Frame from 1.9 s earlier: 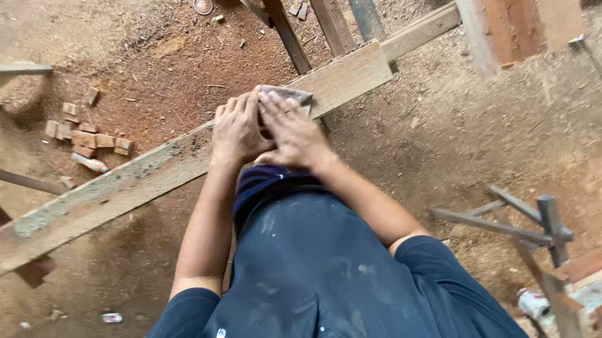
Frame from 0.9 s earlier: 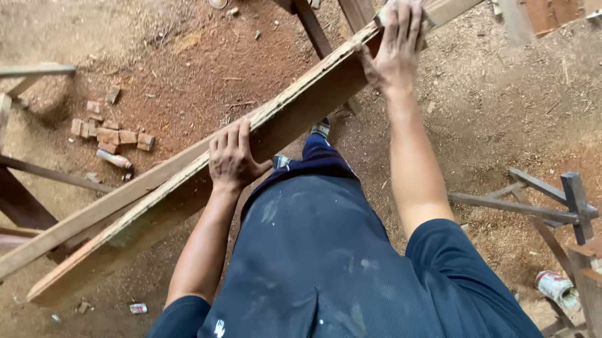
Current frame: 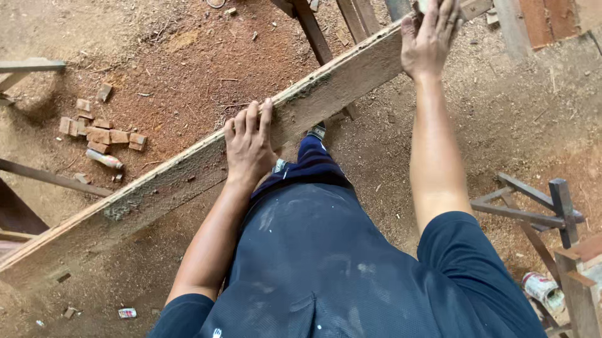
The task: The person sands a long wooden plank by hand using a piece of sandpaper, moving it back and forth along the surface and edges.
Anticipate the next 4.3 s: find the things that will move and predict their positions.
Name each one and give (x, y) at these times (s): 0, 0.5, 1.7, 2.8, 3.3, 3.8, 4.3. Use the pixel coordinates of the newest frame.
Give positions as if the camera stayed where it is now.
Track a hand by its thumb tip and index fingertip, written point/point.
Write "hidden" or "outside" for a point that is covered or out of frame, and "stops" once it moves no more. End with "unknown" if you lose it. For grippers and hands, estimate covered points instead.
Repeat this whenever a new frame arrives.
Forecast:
long wooden plank: (224, 158) (214, 153) (212, 150) (205, 152) (208, 148) stops
folded piece of sandpaper: (428, 8) (412, 33) (348, 61) (281, 101) (307, 86) (367, 43) (362, 45)
left hand: (279, 147)/(266, 98) (272, 142)/(260, 89) (275, 139)/(252, 87) (272, 141)/(253, 89) (270, 138)/(252, 88) (272, 142)/(251, 90) (274, 141)/(252, 89)
right hand: (401, 23)/outside (366, 51)/(396, 15) (318, 81)/(343, 37) (274, 132)/(285, 73) (302, 129)/(311, 79) (326, 85)/(345, 38) (322, 77)/(335, 53)

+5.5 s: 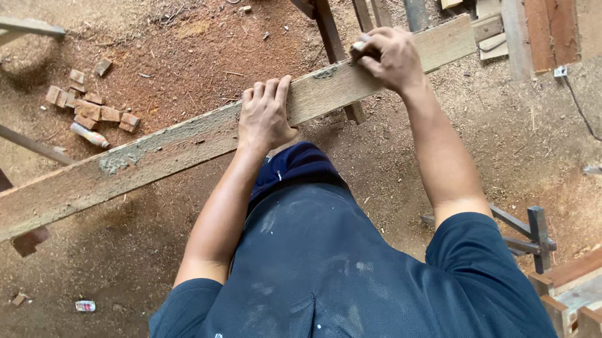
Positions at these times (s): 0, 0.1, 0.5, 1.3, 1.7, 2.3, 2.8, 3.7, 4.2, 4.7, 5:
folded piece of sandpaper: (362, 49) (365, 48) (355, 58) (326, 68) (327, 65) (316, 73) (317, 74) (355, 51) (324, 71) (346, 74) (357, 66)
right hand: (361, 58)/(364, 45) (362, 57)/(365, 44) (355, 63)/(358, 51) (327, 71)/(326, 68) (329, 57)/(333, 58) (315, 73)/(319, 70) (318, 71)/(318, 71) (338, 61)/(338, 61) (330, 70)/(324, 79) (348, 76)/(341, 82) (340, 105)/(337, 92)

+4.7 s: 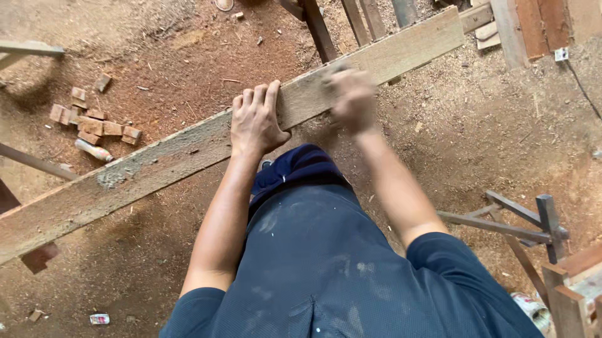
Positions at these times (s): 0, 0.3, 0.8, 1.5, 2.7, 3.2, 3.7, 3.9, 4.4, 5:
long wooden plank: (218, 139) (219, 140) (221, 141) (229, 139) (226, 154) (231, 156) (229, 157) (230, 153) (232, 150) (228, 148)
folded piece of sandpaper: (337, 75) (346, 66) (311, 83) (456, 31) (483, 34) (486, 27) (483, 32) (331, 89) (383, 76) (326, 99)
left hand: (285, 130)/(273, 79) (284, 133)/(273, 80) (285, 135)/(274, 79) (298, 133)/(266, 81) (282, 117)/(256, 100) (285, 117)/(260, 104) (286, 116)/(259, 108) (285, 114)/(260, 105) (286, 110)/(258, 102) (284, 107)/(259, 100)
right hand: (339, 77)/(333, 83) (330, 106)/(328, 93) (314, 133)/(312, 91) (403, 70)/(426, 30) (400, 96)/(439, 38) (406, 77)/(441, 34) (414, 83)/(441, 33) (331, 148)/(333, 93) (356, 150)/(370, 92) (329, 157)/(326, 107)

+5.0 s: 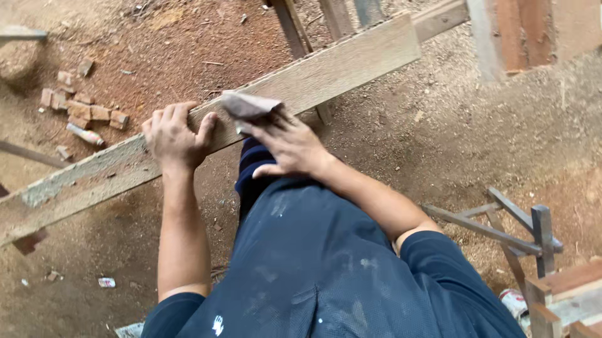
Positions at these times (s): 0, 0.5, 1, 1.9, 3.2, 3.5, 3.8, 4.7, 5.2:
long wooden plank: (152, 156) (151, 156) (146, 155) (152, 158) (146, 155) (134, 166) (132, 165) (143, 163) (142, 166)
folded piece of sandpaper: (251, 107) (268, 98) (380, 56) (426, 46) (295, 98) (412, 64) (414, 60) (422, 37) (420, 32)
left hand: (215, 113)/(192, 104) (217, 115)/(195, 106) (218, 113)/(194, 103) (219, 114)/(195, 105) (221, 111)/(201, 99) (202, 121)/(183, 107) (196, 124)/(179, 111) (204, 120)/(188, 110) (191, 117)/(190, 114)
right hand: (257, 168)/(252, 116) (264, 128)/(264, 115) (354, 77)/(344, 82) (387, 55)/(377, 45) (306, 104)/(296, 103) (377, 79)/(365, 79) (374, 78)/(365, 76) (389, 52)/(385, 46) (388, 51)/(384, 41)

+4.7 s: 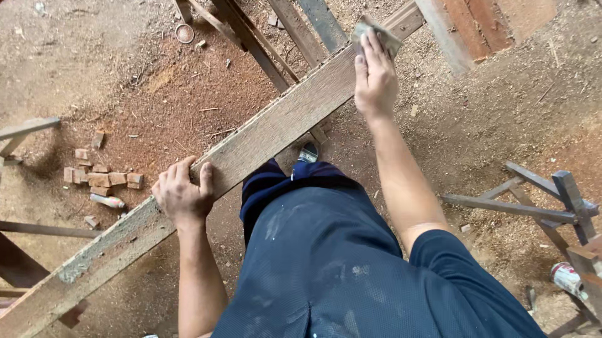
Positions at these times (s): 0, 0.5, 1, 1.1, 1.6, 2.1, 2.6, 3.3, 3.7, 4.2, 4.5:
long wooden plank: (162, 214) (162, 217) (163, 217) (164, 218) (162, 214) (166, 213) (187, 183) (175, 183) stops
folded piece of sandpaper: (378, 38) (371, 36) (369, 23) (358, 36) (317, 97) (265, 119) (340, 44) (273, 90) (290, 81) (256, 102) (215, 146)
left hand: (206, 163)/(191, 158) (194, 163)/(194, 160) (199, 161)/(190, 157) (200, 161)/(191, 158) (196, 159)/(189, 156) (200, 156)/(192, 149) (213, 206)/(153, 165) (198, 204)/(162, 160) (199, 204)/(160, 160) (204, 202)/(163, 157) (203, 200)/(162, 156)
right hand: (352, 59)/(348, 54) (348, 60)/(342, 52) (349, 48)/(344, 46) (332, 57)/(325, 57) (308, 125)/(299, 125) (263, 179)/(257, 130) (296, 85)/(334, 37) (238, 147)/(244, 96) (252, 122)/(265, 80) (219, 159)/(232, 105) (201, 200)/(202, 153)

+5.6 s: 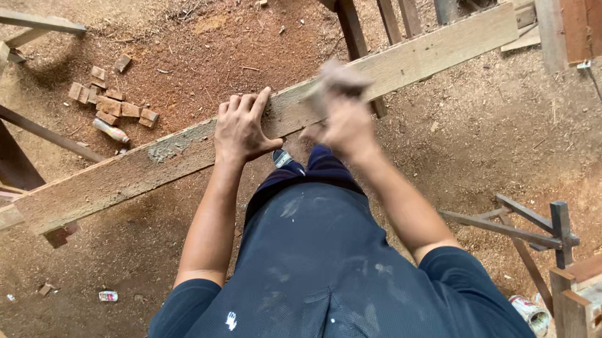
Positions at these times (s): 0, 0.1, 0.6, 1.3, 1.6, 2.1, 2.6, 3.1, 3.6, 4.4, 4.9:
long wooden plank: (265, 118) (265, 118) (262, 117) (264, 120) (267, 124) (266, 123) (268, 119) (270, 121) (274, 128) stops
folded piece of sandpaper: (339, 84) (376, 64) (318, 99) (331, 97) (344, 89) (345, 99) (350, 82) (424, 57) (475, 59) (308, 117) (324, 108)
left hand: (281, 145)/(264, 86) (281, 145)/(264, 86) (283, 144)/(266, 83) (284, 147)/(266, 86) (286, 148)/(268, 88) (287, 148)/(270, 88) (289, 146)/(273, 88) (288, 148)/(275, 88) (290, 152)/(280, 93) stops
right hand: (306, 137)/(315, 78) (318, 119)/(338, 64) (304, 147)/(312, 101) (300, 142)/(316, 94) (311, 133)/(327, 89) (308, 136)/(325, 89) (312, 122)/(333, 76) (355, 99)/(394, 47) (406, 74)/(453, 39) (307, 161)/(317, 107) (308, 167)/(311, 113)

